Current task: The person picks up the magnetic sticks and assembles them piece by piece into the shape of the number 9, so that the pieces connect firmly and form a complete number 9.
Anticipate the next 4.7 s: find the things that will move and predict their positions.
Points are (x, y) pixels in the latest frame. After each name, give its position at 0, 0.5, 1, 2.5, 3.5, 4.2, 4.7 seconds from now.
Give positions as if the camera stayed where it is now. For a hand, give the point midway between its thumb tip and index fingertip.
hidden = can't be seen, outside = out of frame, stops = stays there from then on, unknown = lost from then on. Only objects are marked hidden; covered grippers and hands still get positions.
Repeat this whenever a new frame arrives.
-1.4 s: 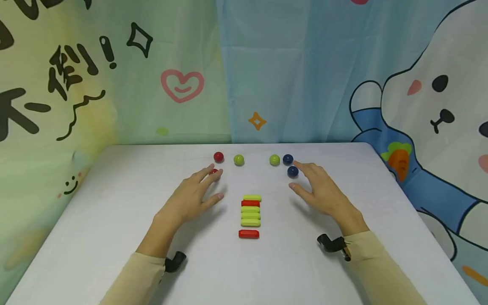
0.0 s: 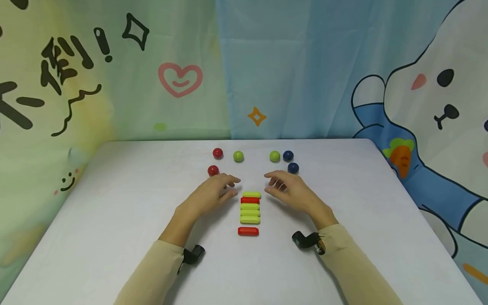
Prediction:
lime green magnetic stick: (252, 195) (252, 195) (251, 194) (249, 181) stops
right hand: (271, 182) (268, 188) (264, 191) (261, 180) (269, 173) (288, 168) (299, 168)

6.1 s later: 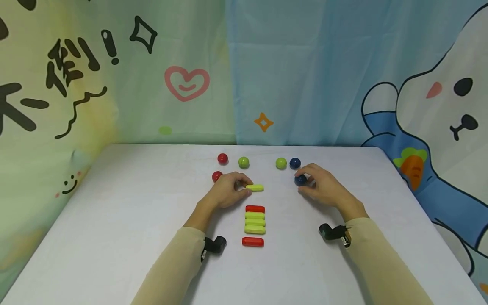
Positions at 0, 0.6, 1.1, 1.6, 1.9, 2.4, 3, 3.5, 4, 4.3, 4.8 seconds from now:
dark blue magnetic ball: (300, 180) (295, 186) (286, 188) (275, 189) (272, 189) (270, 188) (270, 185) stops
left hand: (256, 188) (257, 188) (258, 188) (258, 188) (258, 187) (257, 186) (254, 181) (255, 182) (249, 179) (238, 174) (227, 174)
right hand: (302, 182) (298, 186) (289, 188) (280, 190) (277, 189) (275, 187) (275, 185) stops

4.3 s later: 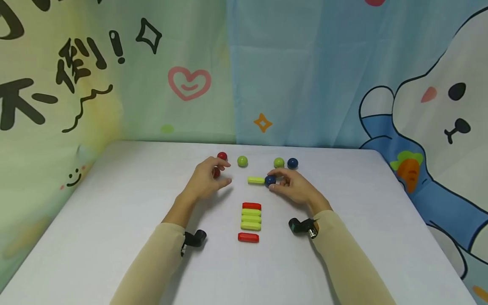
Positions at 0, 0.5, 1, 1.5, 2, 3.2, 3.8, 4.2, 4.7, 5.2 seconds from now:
red magnetic ball: (216, 173) (216, 173) (215, 173) (212, 176) (216, 178) (237, 182) (240, 180) stops
left hand: (236, 173) (226, 172) (224, 175) (223, 179) (227, 180) (246, 182) stops

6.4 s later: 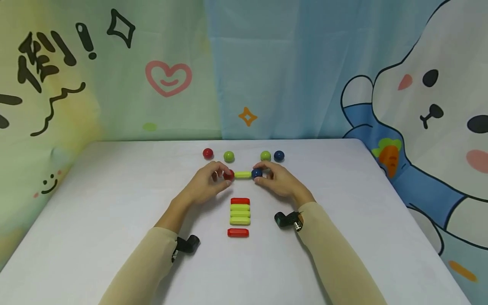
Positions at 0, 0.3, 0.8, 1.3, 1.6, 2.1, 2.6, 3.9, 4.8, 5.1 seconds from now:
red magnetic stick: (240, 201) (240, 201) (240, 201) (240, 201) (242, 201) (240, 199) (239, 198) (224, 184) (226, 183) (228, 184)
left hand: (237, 178) (239, 185) (242, 190) (247, 194) (248, 195) (246, 193) (244, 194) (228, 187) (231, 185) (234, 184)

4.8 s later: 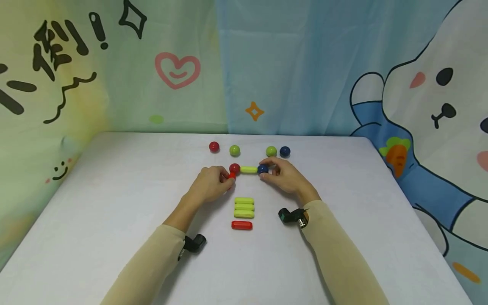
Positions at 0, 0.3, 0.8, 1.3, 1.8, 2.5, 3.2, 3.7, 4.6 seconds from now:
left hand: (237, 180) (240, 179) (240, 178) (239, 178) (233, 174) (219, 159) (220, 151) (222, 150) (224, 153)

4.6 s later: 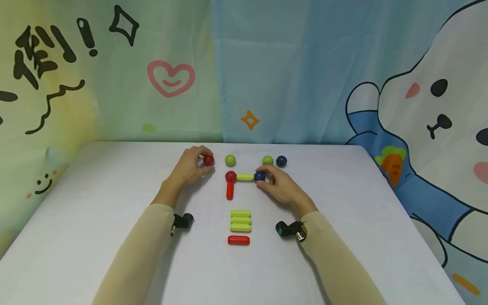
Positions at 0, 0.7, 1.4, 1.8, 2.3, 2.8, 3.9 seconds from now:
red magnetic ball: (208, 160) (204, 168) (206, 186) (207, 195) (209, 200) (215, 200) (221, 197)
left hand: (220, 162) (214, 168) (216, 184) (216, 195) (218, 199) (223, 201) (230, 199)
right hand: (263, 176) (260, 173) (245, 177) (239, 183) (235, 185) stops

